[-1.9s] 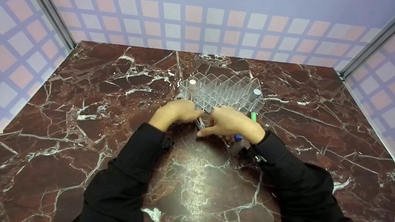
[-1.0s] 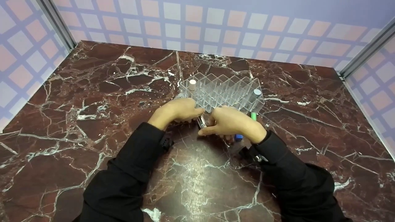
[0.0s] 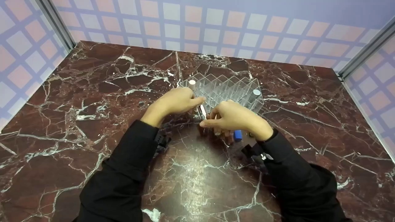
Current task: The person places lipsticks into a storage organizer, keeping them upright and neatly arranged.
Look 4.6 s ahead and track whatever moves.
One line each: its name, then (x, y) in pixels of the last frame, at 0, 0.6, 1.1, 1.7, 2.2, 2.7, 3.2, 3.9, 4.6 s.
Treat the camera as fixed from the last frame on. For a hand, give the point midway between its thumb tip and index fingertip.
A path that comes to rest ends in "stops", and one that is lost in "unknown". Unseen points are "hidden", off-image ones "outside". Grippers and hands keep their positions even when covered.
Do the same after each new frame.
slim metallic rose-gold lipstick: (202, 113) (202, 108) (203, 98) (206, 91) (206, 88) (207, 86) stops
left hand: (195, 102) (195, 97) (195, 86) (200, 78) (202, 74) (205, 73) (205, 73) (205, 73) (206, 76)
right hand: (204, 125) (204, 121) (203, 108) (205, 100) (206, 95) (207, 91) (206, 87) stops

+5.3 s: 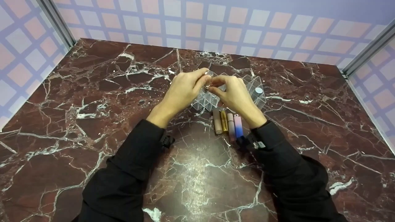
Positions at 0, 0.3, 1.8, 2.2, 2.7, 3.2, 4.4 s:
left hand: (208, 75) (208, 76) (207, 76) (207, 78) (206, 78) (207, 82) (207, 83)

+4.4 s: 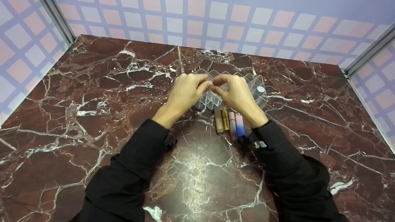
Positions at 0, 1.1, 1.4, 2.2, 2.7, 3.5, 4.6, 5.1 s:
left hand: (209, 82) (209, 82) (209, 83) (207, 83) (207, 83) (209, 78) (209, 97) (203, 114)
right hand: (208, 84) (207, 85) (207, 85) (208, 86) (210, 86) (216, 88) (220, 115) (220, 123)

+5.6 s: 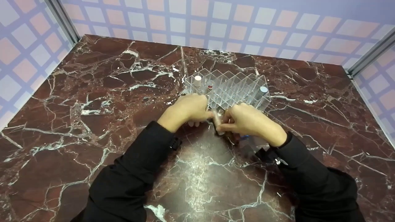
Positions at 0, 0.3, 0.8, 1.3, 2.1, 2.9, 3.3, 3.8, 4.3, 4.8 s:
beige lipstick tube: (217, 122) (213, 124) (211, 127) (211, 127) (212, 123) (218, 107) (221, 98) (222, 90) (219, 83) (219, 80)
left hand: (206, 116) (205, 115) (202, 116) (201, 116) (202, 113) (207, 92) (212, 88) (220, 79) (218, 70) (221, 68)
right hand: (218, 127) (215, 131) (216, 135) (218, 136) (216, 135) (219, 119) (221, 110) (220, 102) (217, 95) (215, 88)

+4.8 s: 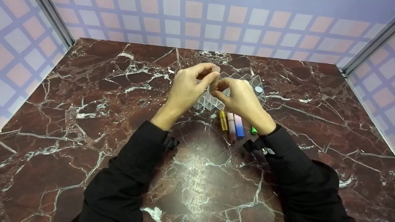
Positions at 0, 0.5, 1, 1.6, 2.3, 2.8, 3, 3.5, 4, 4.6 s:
beige lipstick tube: (214, 81) (215, 81) (216, 82) (216, 82) (215, 84) (215, 85) (215, 85) (215, 86) (214, 89) (211, 98)
left hand: (215, 69) (217, 72) (218, 74) (217, 75) (217, 78) (217, 79) (217, 80) (216, 81) (214, 83) (213, 86)

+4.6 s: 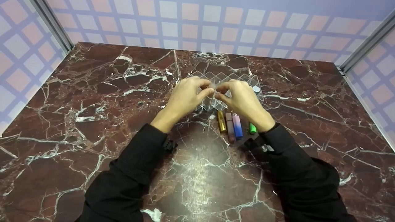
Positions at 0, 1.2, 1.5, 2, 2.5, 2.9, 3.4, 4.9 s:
shiny gold lipstick: (222, 121) (222, 121) (222, 121) (222, 121) (222, 121) (222, 121) (218, 121) (212, 122)
left hand: (211, 87) (209, 91) (210, 92) (208, 91) (209, 93) (206, 106) (202, 118) (201, 118)
right hand: (212, 93) (215, 94) (216, 96) (216, 96) (222, 104) (222, 117) (218, 124) (218, 131)

